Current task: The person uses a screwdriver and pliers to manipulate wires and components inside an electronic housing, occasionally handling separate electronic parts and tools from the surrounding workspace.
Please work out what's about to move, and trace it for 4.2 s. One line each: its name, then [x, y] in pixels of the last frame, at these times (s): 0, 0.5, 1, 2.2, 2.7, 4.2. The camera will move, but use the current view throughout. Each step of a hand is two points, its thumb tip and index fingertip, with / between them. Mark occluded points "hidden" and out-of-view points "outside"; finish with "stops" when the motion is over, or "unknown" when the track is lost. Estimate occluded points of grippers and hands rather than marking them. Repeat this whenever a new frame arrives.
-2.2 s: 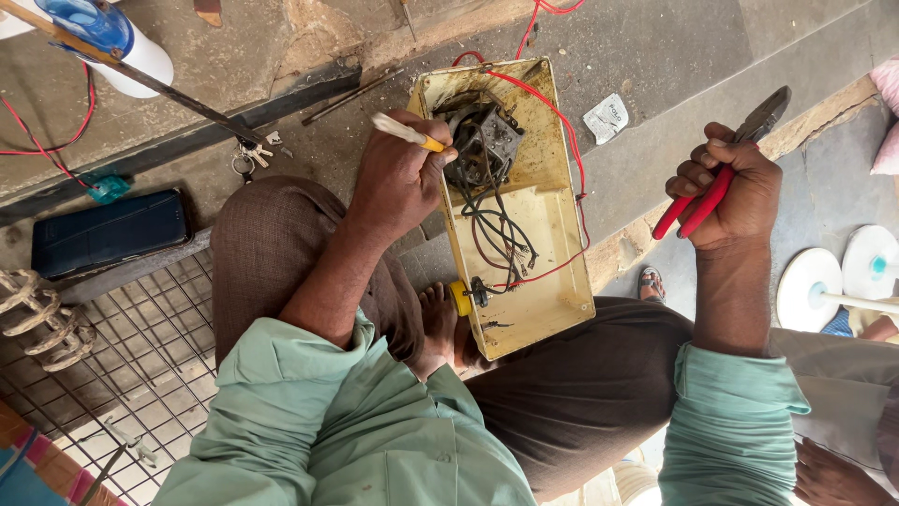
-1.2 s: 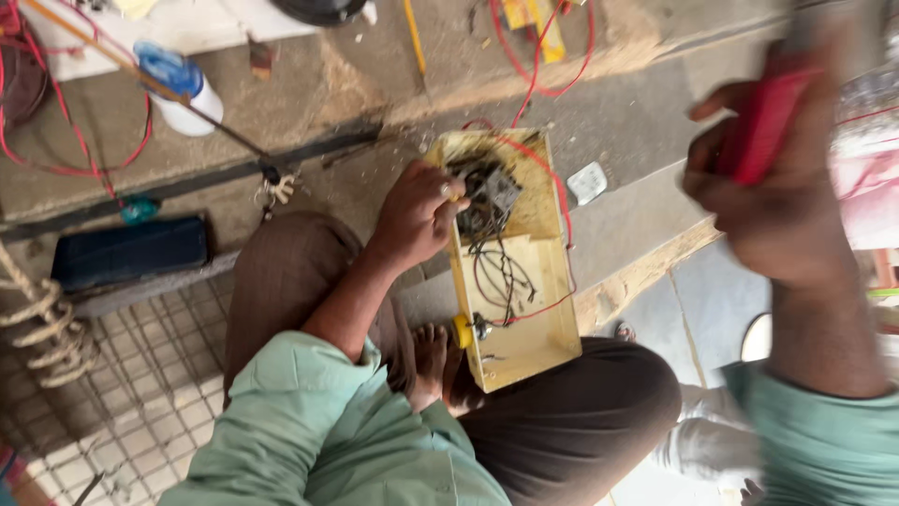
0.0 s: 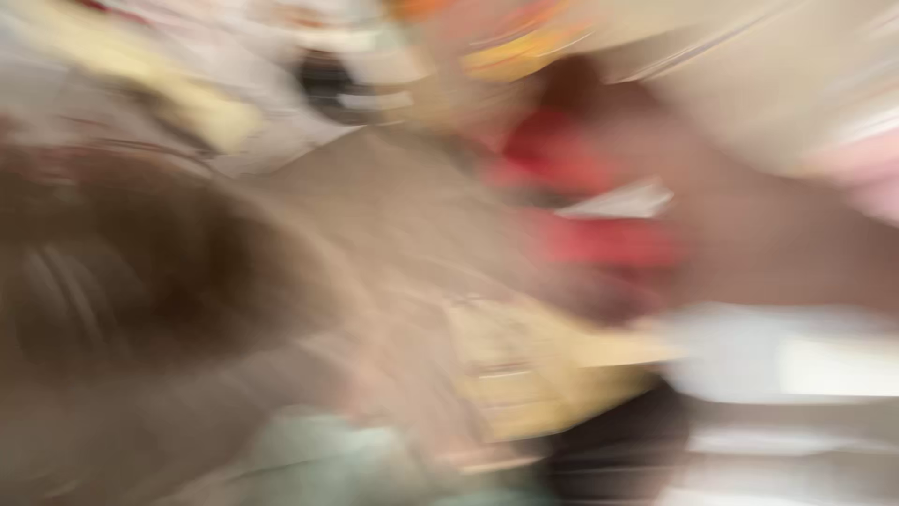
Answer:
red-handled pliers: [527, 197] [510, 96] [564, 35] hidden hidden hidden
yellow screwdriver shaft without handle: hidden [412, 187] [321, 140] [305, 87] stops
green-handled screwdriver with yellow shaft: [387, 43] [387, 43] [387, 43] hidden [593, 182] [570, 199]
left hand: [445, 230]/[443, 212] [449, 206]/[445, 200] [376, 135]/[377, 132] [479, 148]/[467, 106] [509, 233]/[508, 216] [501, 235]/[509, 221]
right hand: [525, 180]/[413, 134] [630, 144]/[569, 89] [608, 111]/[616, 54] unknown

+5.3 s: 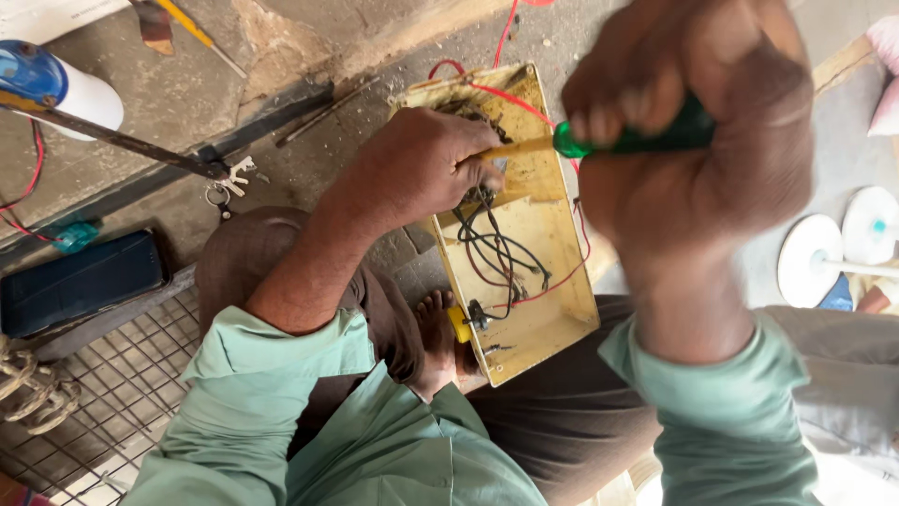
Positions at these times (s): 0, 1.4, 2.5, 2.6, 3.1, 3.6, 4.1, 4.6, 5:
green-handled screwdriver with yellow shaft: [559, 142] [543, 146] [579, 99] [589, 105] [594, 109] [601, 127] [782, 98] [748, 112] [699, 113]
left hand: [498, 176]/[499, 154] [507, 174]/[488, 136] [443, 120]/[445, 107] [444, 124]/[442, 109] [434, 124]/[437, 99] [427, 124]/[435, 98] [411, 137]/[434, 100] [411, 127]/[410, 130] [401, 140]/[399, 140]
right hand: [809, 176]/[661, 147] [494, 171]/[507, 142] [535, 124]/[544, 90] [530, 126]/[539, 94] [537, 126]/[545, 91] [554, 146]/[576, 78] [702, 83]/[769, 64] [695, 112]/[741, 80] [698, 118]/[696, 100]

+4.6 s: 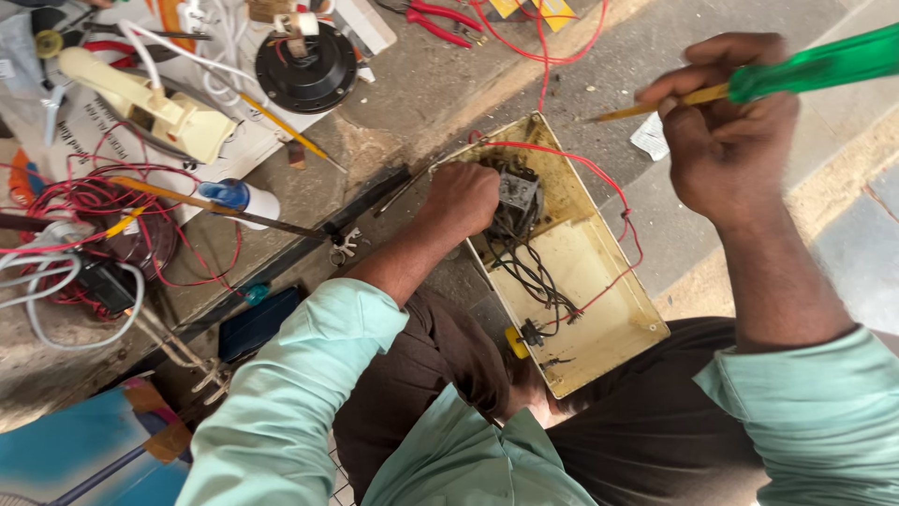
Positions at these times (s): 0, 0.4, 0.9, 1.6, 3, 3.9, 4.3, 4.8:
green-handled screwdriver with yellow shaft: [730, 90] [697, 107] [699, 119] [696, 122] [700, 136] [698, 141] [702, 142] [710, 125]
left hand: [482, 198]/[481, 201] [477, 210]/[476, 210] [472, 213]/[469, 212] [468, 213]/[466, 211] [462, 215]/[462, 212] [462, 216]/[461, 212] [464, 213]/[463, 211] [397, 85]/[397, 83]
right hand: [684, 108]/[699, 68] [702, 111]/[683, 98] [686, 115]/[671, 107] [668, 119]/[666, 107] [678, 132]/[668, 109] [674, 138]/[663, 112] [674, 141]/[663, 112] [676, 128]/[670, 99]

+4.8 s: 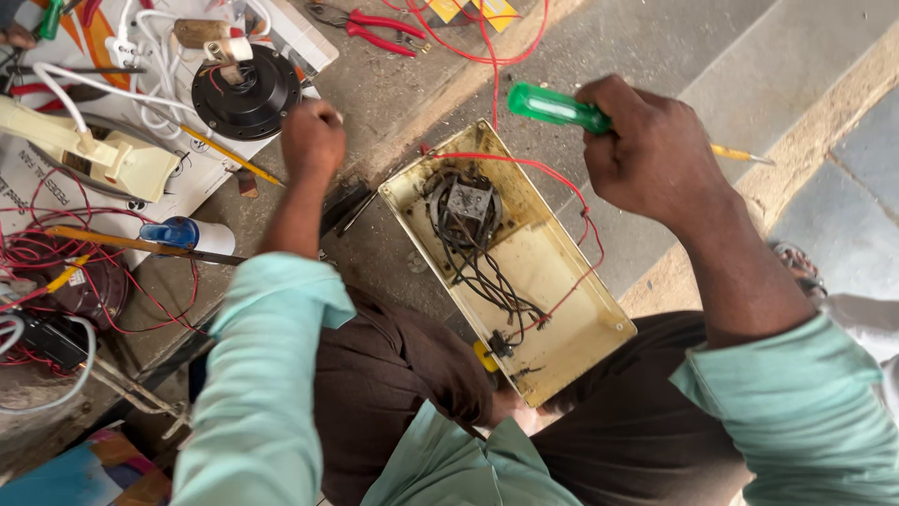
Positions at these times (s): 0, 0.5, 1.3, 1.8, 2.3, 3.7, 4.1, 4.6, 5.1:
yellow screwdriver shaft without handle: [222, 149] [222, 149] [222, 149] [222, 149] [222, 149] [222, 149] [222, 149] [222, 149] [258, 191]
green-handled screwdriver with yellow shaft: [632, 126] [555, 131] [501, 109] [527, 113] [547, 112] [463, 126] [353, 76] [317, 134] [317, 134]
left hand: [336, 118]/[336, 116] [371, 157]/[362, 137] [382, 198]/[379, 183] [457, 159]/[454, 138] [470, 208]/[471, 194] [500, 186]/[492, 154] [405, 134]/[404, 136] [343, 159]/[317, 156] [325, 201]/[292, 202]
right hand: [601, 133]/[587, 106] [550, 156]/[553, 136] [599, 140]/[601, 119] [656, 144]/[640, 127] [688, 140]/[666, 119] [636, 151]/[635, 115] [640, 126]/[645, 81] [594, 152]/[607, 80] [587, 134]/[594, 77]

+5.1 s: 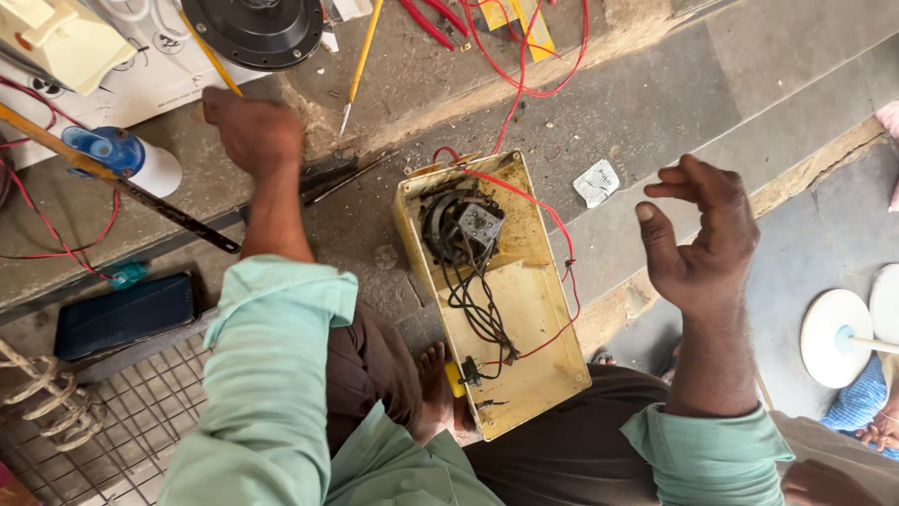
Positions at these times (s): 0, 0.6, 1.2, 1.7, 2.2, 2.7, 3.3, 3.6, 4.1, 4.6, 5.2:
yellow screwdriver shaft without handle: [218, 65] [395, 92] [409, 166] [423, 179] [421, 179] [422, 182] [427, 183] [426, 181] [419, 199] [425, 193] [436, 199]
left hand: [265, 102]/[215, 82] [460, 160]/[461, 158] [459, 199]/[447, 182] [461, 205]/[449, 191] [463, 205]/[448, 191] [464, 205]/[449, 189] [465, 204]/[453, 192] [464, 204]/[452, 192] [468, 203]/[452, 193] stops
right hand: [641, 201]/[684, 161] [490, 259]/[492, 207] [509, 256]/[493, 226] [505, 253]/[487, 220] stops

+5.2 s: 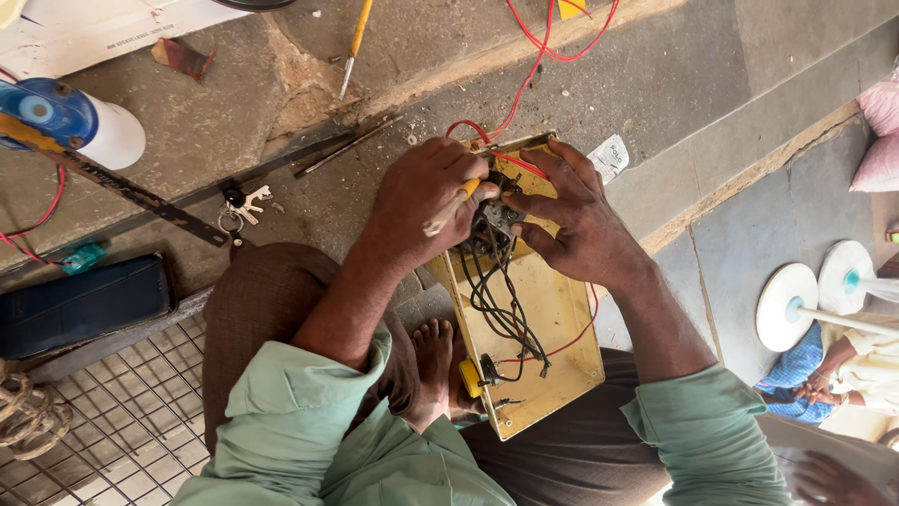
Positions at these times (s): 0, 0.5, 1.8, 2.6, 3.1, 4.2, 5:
red-handled pliers: outside outside [843, 25] [689, 198] [546, 214] [616, 209] [524, 12]
yellow screwdriver shaft without handle: [468, 190] [480, 189] [481, 170] [501, 174] [495, 170] [495, 182] [345, 100]
left hand: [490, 194]/[479, 178] [486, 197]/[481, 181] [495, 187]/[482, 180] [510, 194]/[505, 176] [501, 188]/[493, 174] [512, 202]/[500, 185] [385, 95]/[394, 99]
right hand: [520, 235]/[507, 203] [512, 17]/outside [681, 96]/[681, 70] [671, 152]/[669, 119] [707, 141]/[708, 106] [756, 148]/[764, 122] [535, 44]/[583, 8]

